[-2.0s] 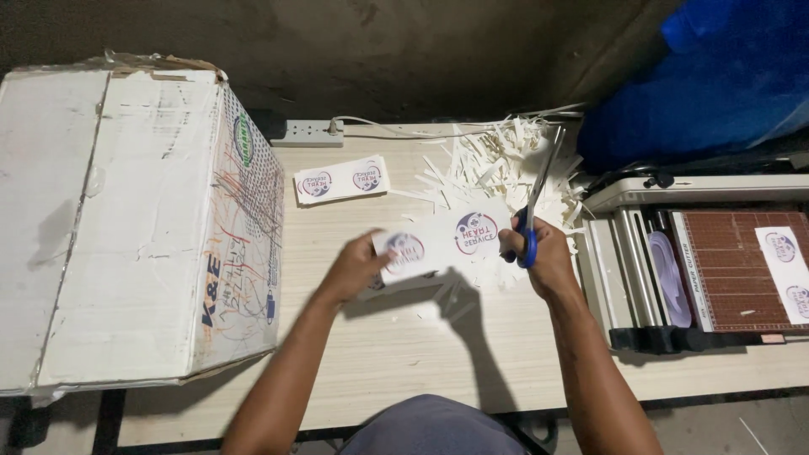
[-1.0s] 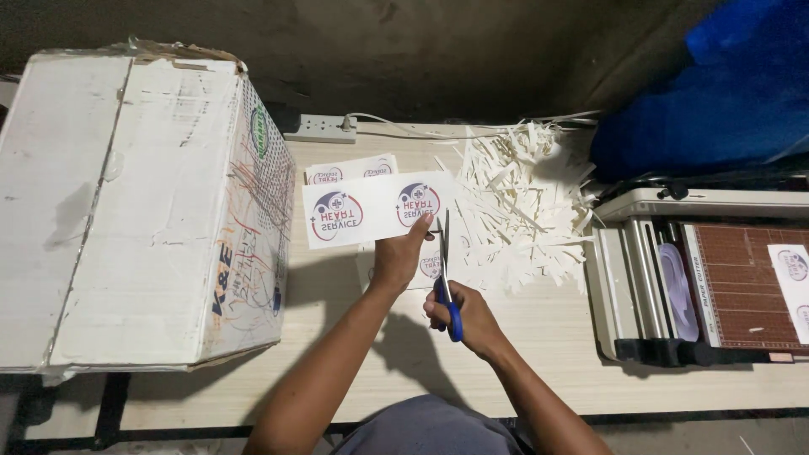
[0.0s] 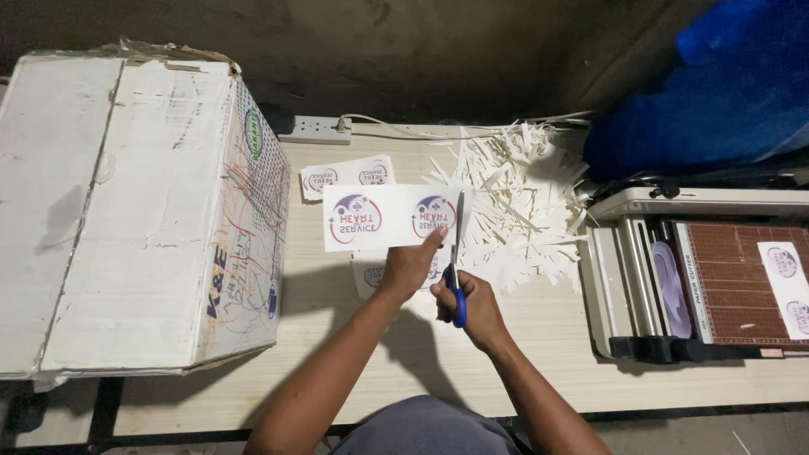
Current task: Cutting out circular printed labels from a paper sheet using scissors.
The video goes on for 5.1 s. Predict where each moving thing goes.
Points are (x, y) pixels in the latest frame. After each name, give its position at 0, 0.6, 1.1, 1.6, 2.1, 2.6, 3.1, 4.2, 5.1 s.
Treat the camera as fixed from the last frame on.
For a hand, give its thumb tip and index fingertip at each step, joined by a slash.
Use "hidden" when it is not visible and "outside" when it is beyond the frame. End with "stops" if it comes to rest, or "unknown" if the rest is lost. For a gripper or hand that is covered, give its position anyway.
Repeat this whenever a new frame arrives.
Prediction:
blue-handled scissors: (455, 262) (485, 250) (503, 231) (508, 232) (517, 232) (455, 277) (449, 270) (461, 262) (471, 249)
paper strip with two round labels: (392, 216) (399, 219) (432, 208) (436, 216) (449, 195) (419, 161) (430, 161) (441, 179) (448, 197)
left hand: (444, 231)/(439, 231) (445, 245)/(438, 236) (463, 278)/(475, 260) (466, 305)/(467, 275) (436, 232)/(412, 207) (429, 216)/(422, 199) (435, 216)/(429, 200) (445, 234)/(440, 218) (452, 251)/(446, 236)
right hand: (432, 286)/(439, 294) (456, 269)/(451, 270) (472, 255)/(475, 257) (477, 259)/(481, 258) (479, 248)/(481, 252) (434, 301)/(437, 299) (431, 298)/(433, 302) (440, 283)/(443, 290) (447, 270)/(448, 278)

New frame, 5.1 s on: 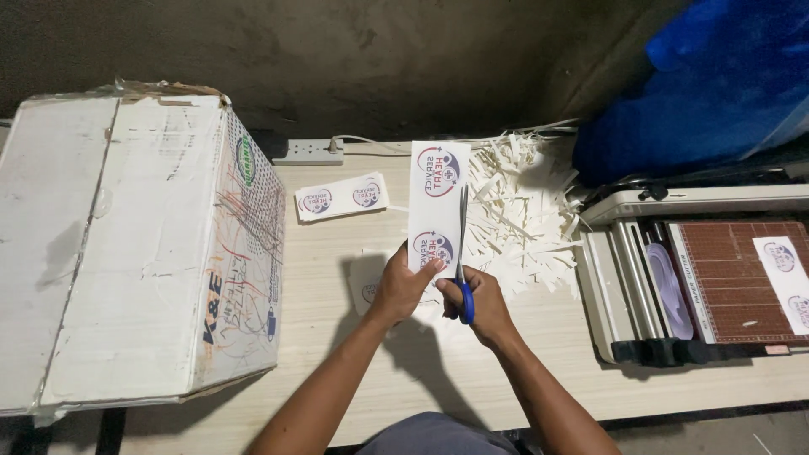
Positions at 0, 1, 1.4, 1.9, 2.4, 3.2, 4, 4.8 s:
blue-handled scissors: (461, 259) (476, 254) (502, 244) (518, 246) (500, 275) (499, 282) (496, 283) (525, 256)
paper strip with two round labels: (436, 210) (452, 229) (462, 252) (436, 265) (352, 221) (333, 202) stops
paper strip with two round labels: (370, 286) (370, 286) (370, 286) (370, 286) (370, 286) (370, 286) (392, 287) (408, 263)
left hand: (442, 262)/(437, 248) (448, 284)/(445, 264) (453, 297)/(451, 275) (394, 270)/(393, 267) (326, 240)/(320, 236) (359, 281)/(353, 271) (373, 288)/(362, 282) (374, 250)/(375, 244)
right hand: (438, 281)/(441, 288) (450, 269)/(449, 276) (473, 263)/(472, 272) (480, 272)/(484, 278) (481, 294)/(500, 303) (487, 301)/(513, 301) (484, 305)/(511, 306) (510, 263)/(499, 265)

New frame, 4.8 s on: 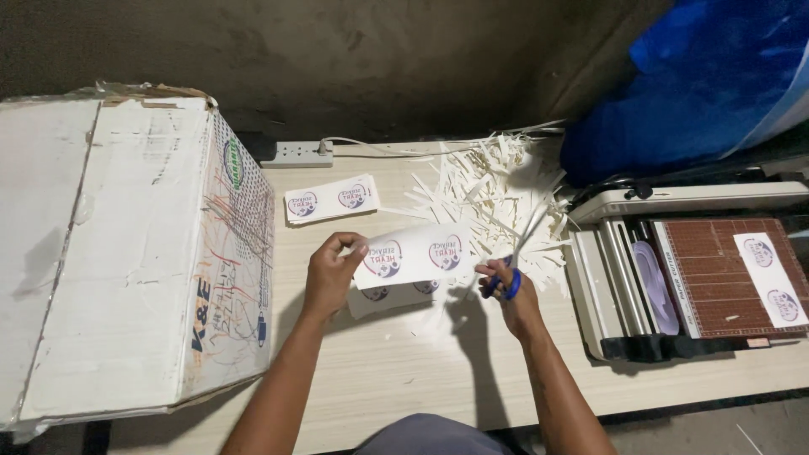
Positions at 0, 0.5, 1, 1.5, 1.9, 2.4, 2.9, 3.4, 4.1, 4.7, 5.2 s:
blue-handled scissors: (516, 254) (475, 248) (425, 294) (419, 293) (421, 290) (438, 280) (471, 271) (486, 219) (468, 258) (420, 302) (424, 293)
paper strip with two round labels: (413, 255) (378, 263) (311, 255) (322, 250) (330, 245) (363, 254) (378, 251) (435, 290) (381, 271) (329, 248) (343, 248)
left hand: (366, 250)/(366, 244) (404, 292)/(406, 273) (391, 249)/(388, 241) (398, 245)/(396, 238) (402, 243)/(401, 239) (424, 260)/(417, 251) (426, 283)/(423, 274) (440, 323)/(441, 319) (432, 281)/(430, 272) (396, 244)/(393, 235) (405, 245)/(400, 239)
right hand: (501, 261)/(490, 264) (450, 270)/(457, 275) (408, 320)/(414, 321) (403, 322)/(409, 325) (405, 317)/(412, 326) (417, 307)/(424, 316) (448, 290)/(442, 290) (455, 245)/(462, 239) (440, 280)/(444, 276) (404, 333)/(410, 332) (408, 322)/(414, 327)

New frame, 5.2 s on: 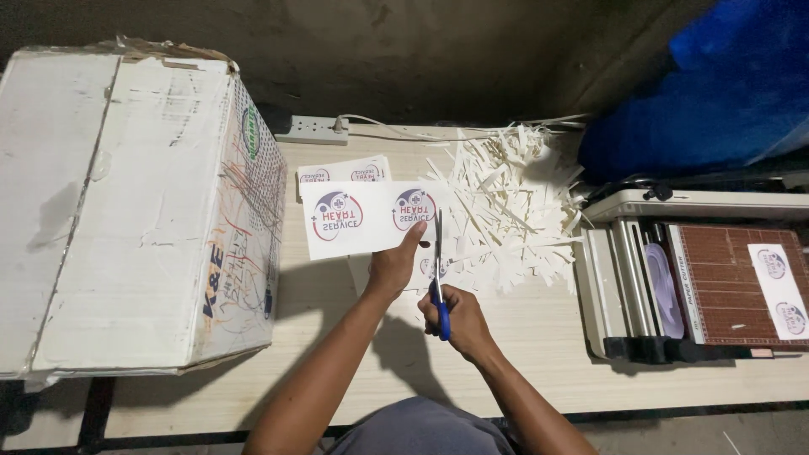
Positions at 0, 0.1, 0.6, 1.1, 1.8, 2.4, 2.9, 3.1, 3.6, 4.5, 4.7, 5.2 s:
blue-handled scissors: (437, 276) (438, 276) (454, 268) (465, 264) (474, 255) (438, 282) (442, 279) (444, 276) (451, 272) (462, 255) (461, 254) (473, 243)
paper strip with two round labels: (375, 217) (376, 218) (397, 226) (398, 221) (427, 208) (411, 179) (415, 182) (420, 184) (428, 198) (441, 211) (439, 211) (449, 221)
left hand: (423, 225)/(418, 219) (423, 226)/(418, 220) (441, 243)/(437, 237) (439, 246)/(438, 241) (427, 251)/(424, 242) (417, 228)/(414, 218) (422, 229)/(419, 222) (425, 235)/(421, 231) (431, 246)/(427, 241) (439, 259)/(433, 251) (438, 258)/(436, 251) (442, 271)/(443, 261)
right hand: (419, 303)/(425, 309) (419, 301)/(426, 310) (432, 292)/(435, 298) (442, 286)/(446, 295) (454, 271)/(454, 272) (419, 310)/(424, 316) (422, 305)/(430, 316) (422, 303)/(431, 313) (428, 296)/(433, 301) (439, 277)/(443, 288) (438, 276)/(446, 290) (452, 258)/(446, 265)

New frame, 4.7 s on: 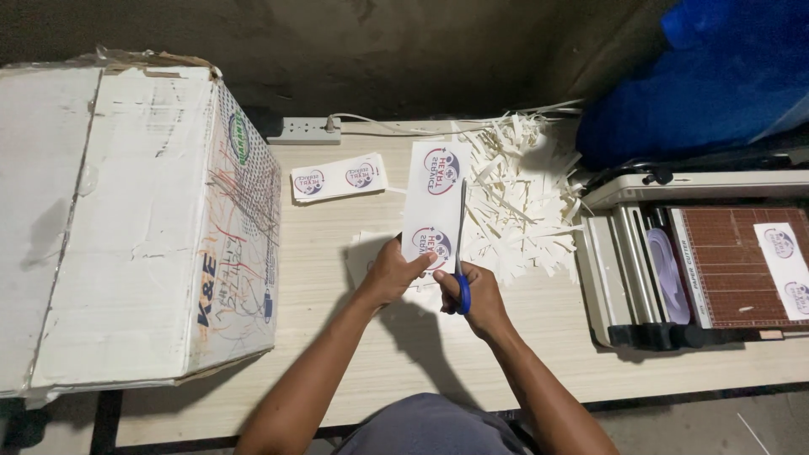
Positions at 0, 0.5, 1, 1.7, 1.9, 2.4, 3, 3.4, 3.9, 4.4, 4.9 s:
blue-handled scissors: (459, 249) (470, 238) (469, 237) (523, 222) (520, 225) (489, 227) (439, 278) (436, 275) (438, 273) (445, 262) (450, 256)
paper strip with two round labels: (435, 207) (446, 216) (444, 216) (435, 237) (423, 245) (442, 230) (394, 170) (408, 174) (411, 175) (424, 193) (428, 198)
left hand: (436, 255)/(433, 247) (440, 268)/(441, 257) (442, 266)/(441, 253) (391, 239)/(391, 230) (391, 237)/(393, 224) (434, 257)/(431, 238) (402, 221)/(397, 204) (413, 224)/(407, 210) (415, 224)/(409, 210) (425, 241)/(422, 229) (428, 246)/(425, 235)
right hand: (437, 272)/(446, 286) (450, 254)/(444, 261) (446, 251)/(442, 256) (491, 244)/(498, 236) (486, 241)/(500, 228) (453, 249)/(459, 250) (422, 305)/(425, 304) (419, 303)/(421, 307) (419, 301)/(428, 311) (424, 287)/(430, 294) (426, 283)/(435, 293)

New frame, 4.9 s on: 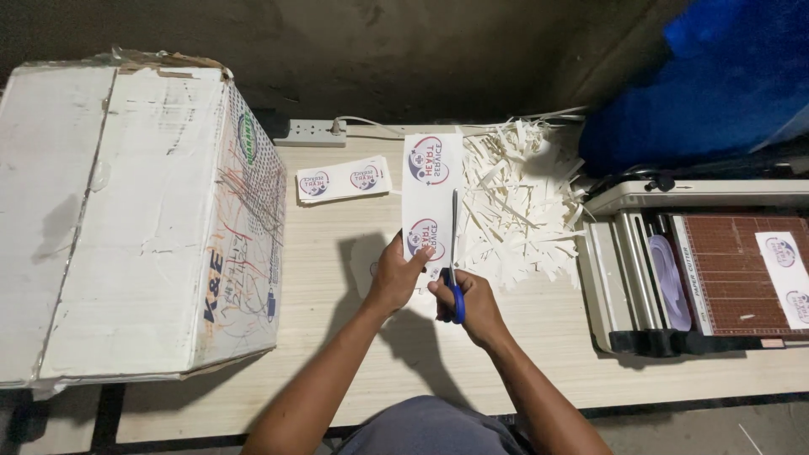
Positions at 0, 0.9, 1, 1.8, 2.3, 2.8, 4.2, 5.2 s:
blue-handled scissors: (454, 258) (466, 242) (467, 239) (472, 242) (466, 279) (512, 264) (502, 260) (502, 260)
paper strip with two round labels: (432, 200) (440, 217) (442, 217) (439, 224) (415, 280) (366, 207) (348, 173) (348, 173)
left hand: (431, 247)/(429, 236) (437, 265)/(436, 253) (437, 268)/(440, 255) (442, 270)/(441, 264) (389, 256)/(390, 248) (334, 220)/(337, 215) (383, 266)/(372, 239) (372, 250)/(365, 254)
right hand: (430, 284)/(438, 294) (439, 264)/(439, 271) (447, 259)/(442, 262) (447, 260)/(448, 268) (455, 310)/(463, 311) (485, 284)/(513, 291) (487, 283)/(518, 282) (487, 283)/(517, 281)

